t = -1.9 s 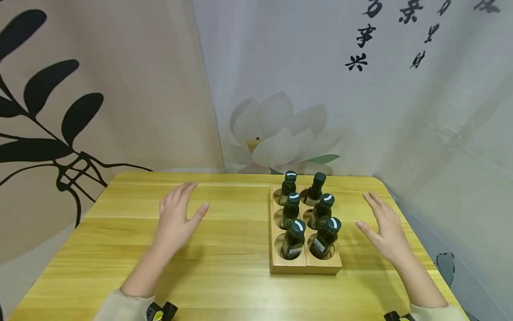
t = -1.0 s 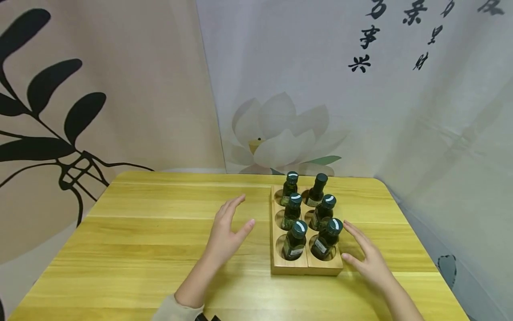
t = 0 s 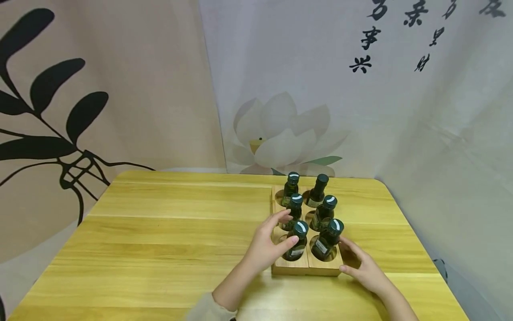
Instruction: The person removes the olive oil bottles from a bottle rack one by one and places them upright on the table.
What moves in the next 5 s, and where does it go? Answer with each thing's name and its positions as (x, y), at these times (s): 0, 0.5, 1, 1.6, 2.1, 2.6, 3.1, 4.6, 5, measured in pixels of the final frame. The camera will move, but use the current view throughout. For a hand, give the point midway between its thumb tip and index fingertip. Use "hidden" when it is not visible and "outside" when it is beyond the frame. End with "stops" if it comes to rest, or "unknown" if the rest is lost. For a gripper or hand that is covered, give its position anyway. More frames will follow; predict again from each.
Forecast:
small dark green olive oil bottle: (297, 242) (297, 242) (296, 242) (296, 240) (294, 232) (284, 221) (270, 203) (254, 181) (254, 186)
left hand: (290, 223) (297, 227) (298, 228) (298, 224) (294, 216) (284, 202) (269, 184) (250, 162) (251, 168)

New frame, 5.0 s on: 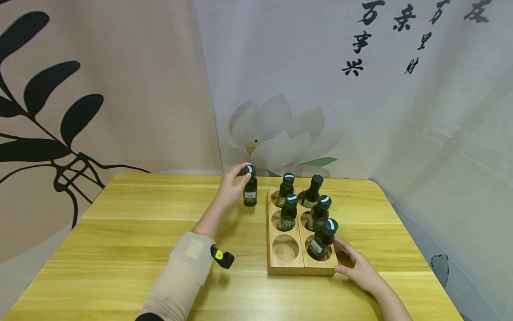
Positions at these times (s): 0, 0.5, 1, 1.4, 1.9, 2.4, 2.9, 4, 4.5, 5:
small dark green olive oil bottle: (289, 213) (289, 213) (289, 213) (289, 213) (289, 213) (289, 213) (289, 213) (288, 212) (278, 201) (269, 195)
left hand: (247, 170) (247, 176) (247, 178) (246, 174) (257, 171) (279, 188) (286, 196) (289, 196) (285, 185) (276, 179)

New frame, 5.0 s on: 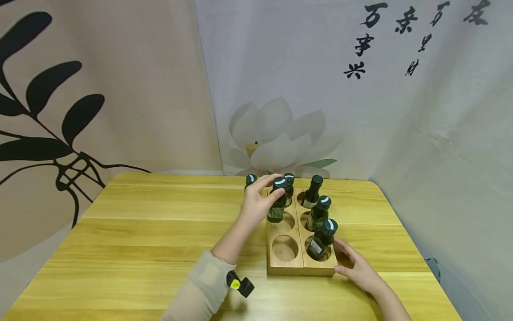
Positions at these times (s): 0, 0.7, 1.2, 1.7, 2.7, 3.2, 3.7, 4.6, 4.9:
small dark green olive oil bottle: (277, 201) (250, 194) (233, 187) (228, 180) (230, 190) stops
left hand: (279, 183) (248, 176) (231, 168) (226, 162) (226, 174) (225, 177) (224, 174) (262, 165) (277, 170)

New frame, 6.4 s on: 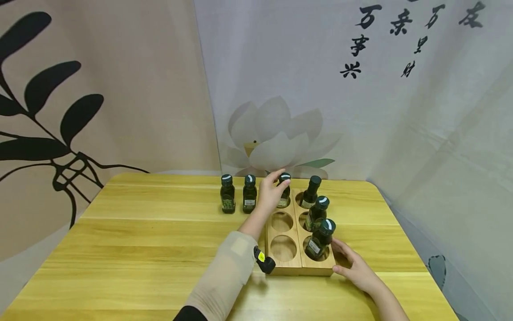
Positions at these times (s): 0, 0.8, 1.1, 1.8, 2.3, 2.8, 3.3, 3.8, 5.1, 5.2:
small dark green olive oil bottle: (284, 191) (278, 184) (271, 184) (240, 187) (217, 188) (207, 185) (206, 184) (207, 190) (208, 194) (208, 194)
left hand: (284, 174) (280, 163) (271, 163) (238, 165) (214, 167) (202, 164) (200, 163) (202, 170) (206, 167) (211, 167)

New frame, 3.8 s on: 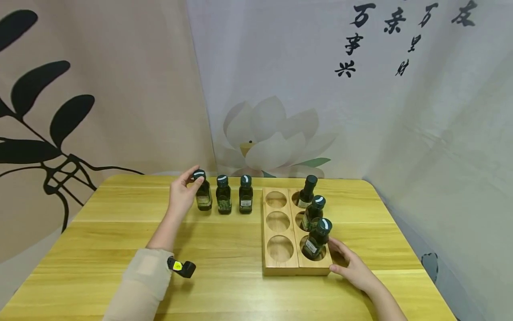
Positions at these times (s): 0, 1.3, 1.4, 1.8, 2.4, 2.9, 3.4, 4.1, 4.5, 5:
small dark green olive oil bottle: (317, 239) (317, 239) (317, 239) (317, 239) (317, 239) (317, 239) (317, 239) (319, 238) (320, 230) (309, 219)
left hand: (197, 171) (201, 168) (206, 168) (238, 178) (292, 204) (316, 218) (323, 223) (324, 222) (324, 213) (312, 199)

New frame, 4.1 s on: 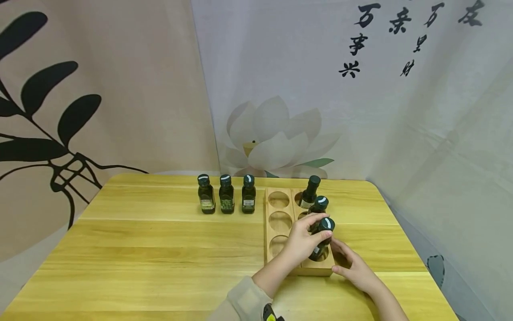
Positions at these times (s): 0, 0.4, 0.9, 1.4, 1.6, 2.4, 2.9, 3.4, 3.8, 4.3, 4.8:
small dark green olive oil bottle: (321, 239) (322, 231) (312, 219) (284, 204) (272, 200) (252, 202) (251, 210) (249, 215) stops
left hand: (326, 223) (326, 213) (315, 199) (288, 184) (275, 180) (252, 182) (249, 192) (248, 198) (248, 192) (276, 189) (309, 199)

